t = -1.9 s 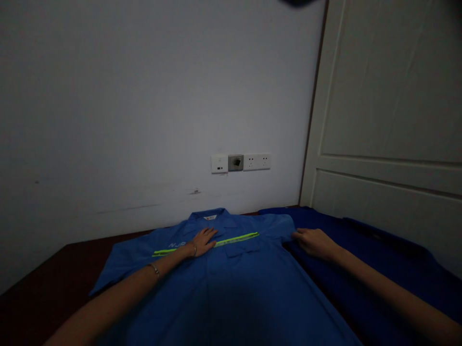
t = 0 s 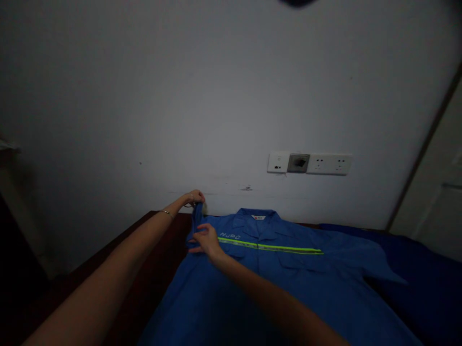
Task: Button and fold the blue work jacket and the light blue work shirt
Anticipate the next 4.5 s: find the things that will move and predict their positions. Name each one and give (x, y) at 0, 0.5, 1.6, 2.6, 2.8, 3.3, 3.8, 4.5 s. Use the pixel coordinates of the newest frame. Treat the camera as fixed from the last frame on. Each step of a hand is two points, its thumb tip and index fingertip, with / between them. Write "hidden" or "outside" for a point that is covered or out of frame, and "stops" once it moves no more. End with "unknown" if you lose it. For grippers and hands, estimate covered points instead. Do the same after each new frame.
light blue work shirt: (260, 286) (261, 294) (254, 293) (256, 287) (256, 288) (257, 291) (255, 289) (252, 279)
left hand: (202, 203)/(203, 203) (238, 230)/(239, 227) (188, 256)/(189, 255) (200, 270)/(199, 269) (202, 270)/(202, 266) (212, 273)/(212, 273) (197, 251)/(192, 254) (198, 255)/(188, 259)
right hand: (193, 236)/(197, 228) (200, 258)/(210, 256) (237, 235)/(236, 231) (239, 234)/(233, 230) (240, 234)/(232, 229) (244, 235)/(236, 234) (247, 238)/(239, 238) (219, 216)/(219, 215)

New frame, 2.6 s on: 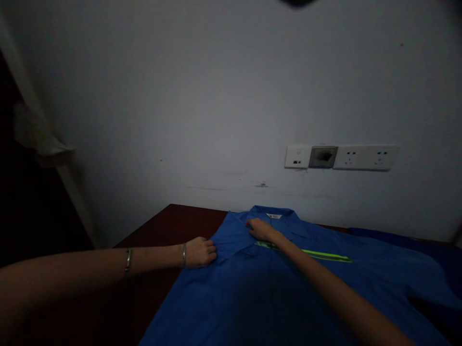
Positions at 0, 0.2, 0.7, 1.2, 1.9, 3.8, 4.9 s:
light blue work shirt: (269, 286) (269, 287) (270, 291) (268, 288) (265, 278) (289, 288) (304, 290)
left hand: (212, 262)/(211, 260) (214, 262)/(214, 258) (223, 266)/(224, 266) (210, 244)/(206, 246) (211, 247)/(202, 250) (308, 227)/(313, 223) (380, 212)/(380, 211)
right hand: (252, 230)/(247, 226) (253, 231)/(246, 225) (258, 232)/(249, 231) (261, 236)/(253, 234) (233, 211)/(233, 211) outside/(451, 291) (450, 281)/(438, 275)

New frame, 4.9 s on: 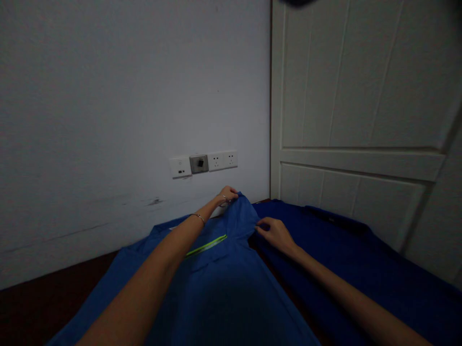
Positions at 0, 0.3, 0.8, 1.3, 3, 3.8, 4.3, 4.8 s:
light blue work shirt: (199, 293) (187, 327) outside (183, 328) (194, 312) (183, 324) (182, 332) (178, 339)
left hand: (236, 198)/(238, 197) (203, 221)/(206, 219) (194, 257)/(189, 261) unknown
right hand: (258, 227)/(256, 226) (238, 240)/(230, 238) (238, 267)/(227, 262) (245, 250)/(242, 253) (227, 272)/(223, 273) (230, 263)/(227, 244) (225, 269)/(224, 246) (213, 248)/(208, 250)

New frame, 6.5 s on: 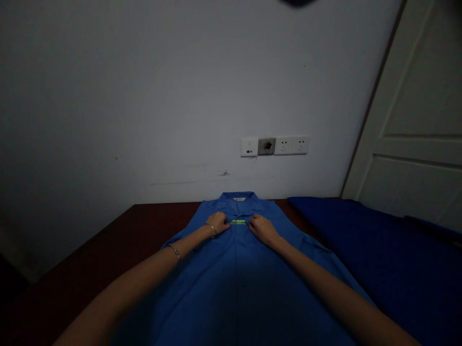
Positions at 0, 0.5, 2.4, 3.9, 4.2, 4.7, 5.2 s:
light blue work shirt: (238, 269) (239, 269) (245, 333) (246, 230) (241, 234) (241, 235) (241, 230)
left hand: (230, 225)/(226, 225) (229, 225)/(229, 227) outside (181, 186)/(184, 190) (188, 201)/(191, 204) (191, 204)/(194, 205) (173, 227)/(162, 237)
right hand: (250, 224)/(250, 227) (247, 223)/(247, 226) outside (305, 187)/(302, 187) (290, 200)/(287, 200) (286, 201)/(282, 200) unknown

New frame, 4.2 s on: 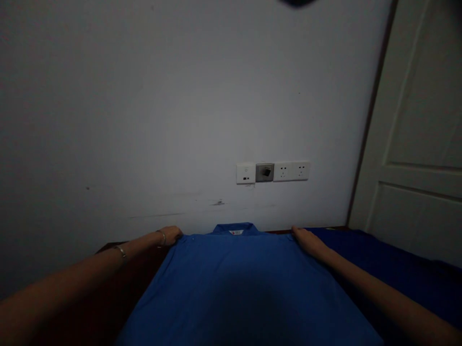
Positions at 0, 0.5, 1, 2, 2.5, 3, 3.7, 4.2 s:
light blue work shirt: (242, 284) (241, 283) (241, 281) (241, 335) outside (243, 333) (243, 338) (321, 306)
left hand: (176, 240)/(179, 243) (179, 242)/(184, 241) (152, 285)/(136, 300) outside/(137, 321) (159, 292)/(163, 284) (179, 276)/(188, 269) (178, 273)/(181, 267) (211, 223)/(209, 216)

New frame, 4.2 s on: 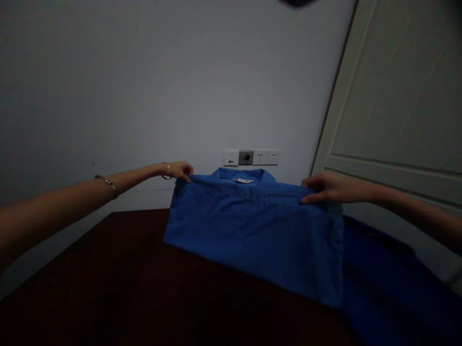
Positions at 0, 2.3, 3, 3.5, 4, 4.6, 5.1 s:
light blue work shirt: (253, 231) hidden hidden (346, 295) (350, 283) stops

